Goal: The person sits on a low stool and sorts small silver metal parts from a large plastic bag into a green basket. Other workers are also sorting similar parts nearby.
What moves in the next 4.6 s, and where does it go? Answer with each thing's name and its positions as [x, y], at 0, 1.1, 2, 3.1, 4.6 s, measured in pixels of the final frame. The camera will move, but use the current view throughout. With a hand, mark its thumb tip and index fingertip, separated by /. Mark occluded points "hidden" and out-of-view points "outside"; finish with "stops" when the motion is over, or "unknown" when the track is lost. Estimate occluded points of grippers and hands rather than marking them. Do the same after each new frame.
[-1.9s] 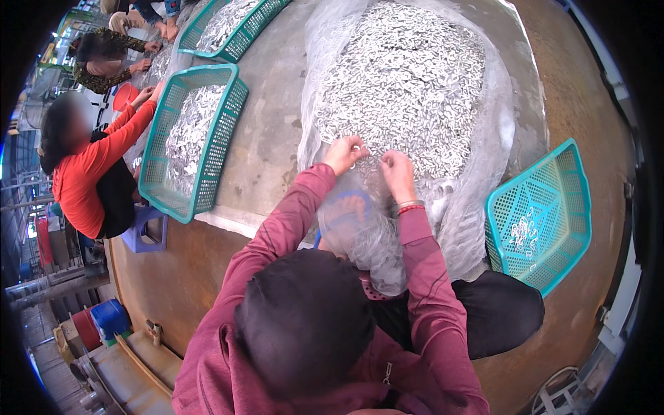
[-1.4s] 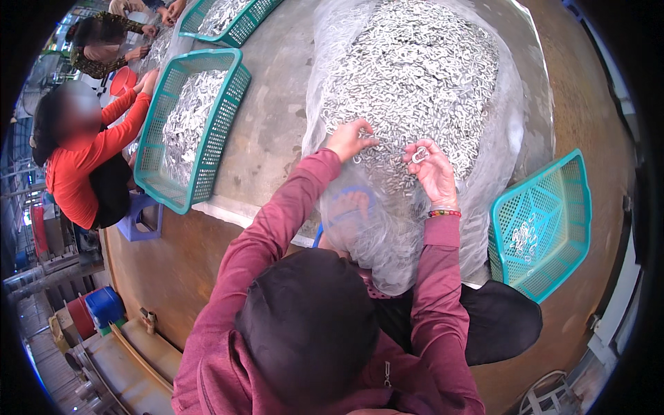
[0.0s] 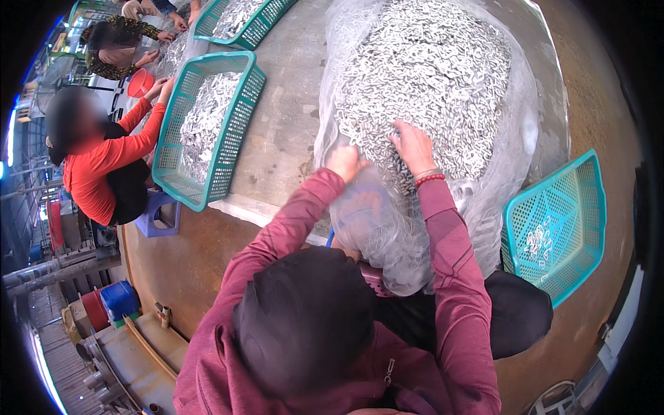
bunch of silver metal hooks: hidden hidden [428, 141] [424, 160] [462, 157]
left hand: [367, 163]/[354, 158] [374, 145]/[371, 152] [374, 125]/[380, 137] [398, 126]/[403, 121] [260, 146]/[259, 146]
right hand: [395, 136]/[396, 125] [400, 146]/[404, 138] [436, 128]/[425, 127] [436, 142]/[421, 133] [470, 144]/[464, 142]

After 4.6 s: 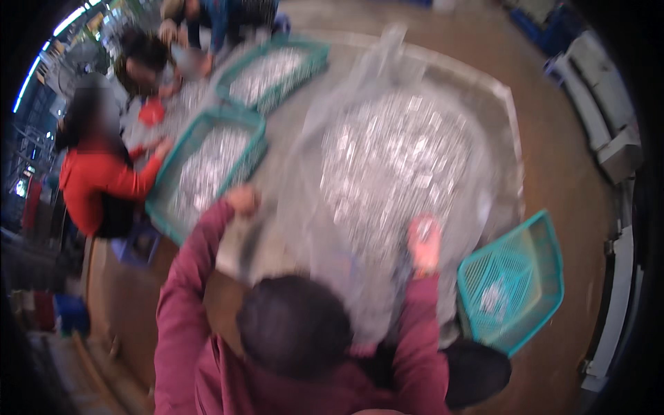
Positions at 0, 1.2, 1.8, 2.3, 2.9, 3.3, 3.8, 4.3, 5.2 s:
bunch of silver metal hooks: [423, 229] [402, 218] [415, 245] [419, 244] hidden hidden hidden hidden hidden
left hand: [252, 203]/[251, 203] [223, 215]/[226, 211] [353, 202]/[335, 183] [385, 207]/[390, 196] [375, 196]/[377, 193] [363, 228]/[358, 213] [364, 202]/[366, 203] [349, 208]/[353, 206] [356, 207]/[362, 210]
right hand: [431, 218]/[426, 217] [407, 204]/[398, 197] [421, 231]/[415, 232] [426, 229]/[420, 227] [397, 222]/[401, 214] [383, 223]/[389, 219] [394, 218]/[393, 220] [401, 217]/[399, 223] [381, 231]/[382, 231]

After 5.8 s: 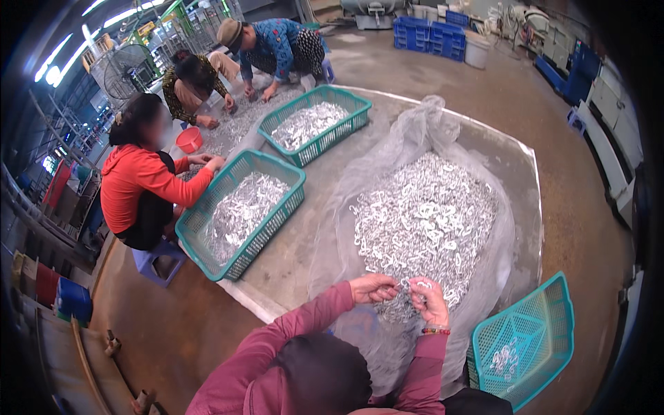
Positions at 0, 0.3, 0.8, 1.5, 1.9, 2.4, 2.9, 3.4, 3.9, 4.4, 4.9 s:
bunch of silver metal hooks: [421, 284] [423, 285] [425, 287] [421, 293] [424, 292] [431, 287] [409, 298] [416, 294] hidden hidden hidden
left hand: [396, 282]/[395, 286] [402, 269]/[403, 276] [410, 278]/[408, 285] [404, 280]/[401, 277] [396, 281]/[394, 281] [397, 285]/[396, 282] [394, 282]/[399, 277] [419, 271]/[427, 263] [379, 273]/[385, 265] [388, 263]/[393, 258] [381, 262]/[384, 261]
right hand: [414, 286]/[413, 284] [419, 282]/[418, 279] [420, 281]/[418, 277] [411, 292]/[410, 295] [412, 290]/[411, 291] [420, 283]/[420, 285] [419, 283]/[415, 282] [428, 282]/[422, 277] [542, 352]/[539, 351] [402, 284]/[407, 269] [405, 283]/[411, 268]

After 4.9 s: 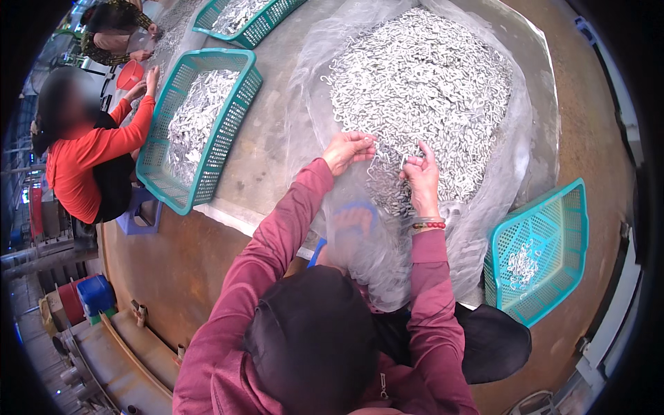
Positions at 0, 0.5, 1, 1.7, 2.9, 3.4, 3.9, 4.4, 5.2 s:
bunch of silver metal hooks: hidden hidden hidden [427, 179] [430, 172] [431, 177] [398, 173] [548, 233] hidden
left hand: [372, 141]/[376, 139] [356, 133]/[362, 136] [363, 169]/[359, 168] [375, 154]/[360, 153] [365, 154]/[360, 158] [383, 147]/[375, 145] [402, 166]/[406, 160] [380, 155]/[393, 147] [361, 136]/[362, 145]
right hand: [406, 165]/[411, 146] [406, 159]/[405, 160] [387, 163]/[392, 158] [431, 161]/[429, 172] [427, 159]/[429, 153] [436, 157]/[423, 158] [415, 153]/[395, 145] [570, 234]/[562, 207] [415, 174]/[422, 169]

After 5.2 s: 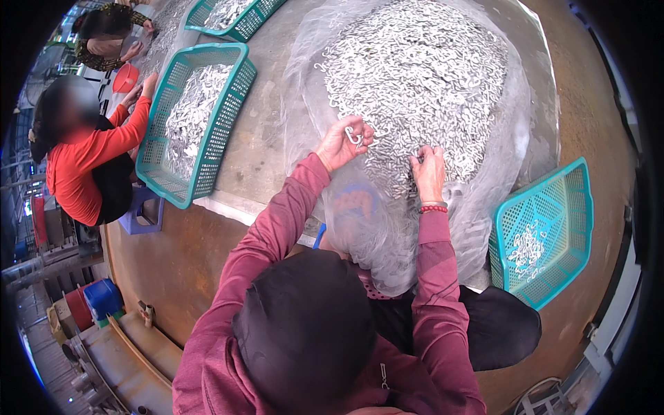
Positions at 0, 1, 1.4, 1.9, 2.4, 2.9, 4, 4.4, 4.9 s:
bunch of silver metal hooks: [353, 136] hidden hidden [360, 126] [350, 127] [339, 128] [350, 132] hidden hidden
bunch of silver metal hooks: hidden hidden [397, 136] [424, 138] hidden hidden [428, 157] [416, 154] [397, 159]
left hand: [356, 119]/[359, 127] [374, 140]/[367, 135] [366, 123]/[371, 124] [366, 114]/[363, 116] [380, 142]/[377, 135] [346, 112]/[350, 119] [354, 121]/[357, 118] [352, 136]/[350, 134] [395, 143]/[398, 136]
right hand: [415, 157]/[421, 151] [400, 153]/[396, 137] [398, 138]/[398, 133] [431, 130]/[419, 125] [408, 144]/[406, 137] [377, 150]/[383, 149] [434, 151]/[427, 130] [429, 140]/[413, 130] [418, 144]/[395, 138]

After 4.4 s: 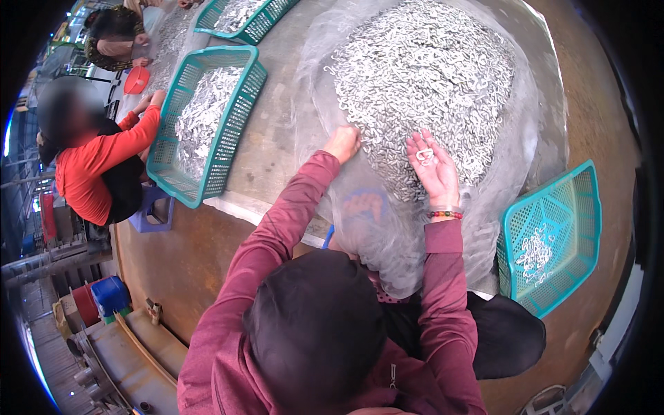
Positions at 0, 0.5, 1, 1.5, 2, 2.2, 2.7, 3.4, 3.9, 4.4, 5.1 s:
bunch of silver metal hooks: [424, 157] [406, 162] [559, 242] hidden hidden hidden hidden hidden hidden hidden hidden
bunch of silver metal hooks: hidden hidden hidden [378, 122] [364, 121] [359, 121] hidden hidden hidden [357, 133] hidden
left hand: [362, 139]/[360, 137] [403, 145]/[406, 138] [380, 143]/[385, 125] [379, 119]/[386, 126] [371, 117]/[375, 115] [362, 104]/[366, 114] [385, 137]/[384, 128] [387, 133]/[379, 136] [369, 117]/[367, 119] [368, 116]/[374, 117] [395, 143]/[392, 136]
right hand: [438, 142]/[422, 132] [427, 146]/[404, 141] [578, 240]/[577, 231] [473, 142]/[474, 131] [400, 153]/[399, 150] [400, 151]/[404, 142] [416, 152]/[419, 148] [437, 134]/[445, 136] [389, 148]/[395, 144] [418, 147]/[420, 144] [444, 137]/[432, 134]

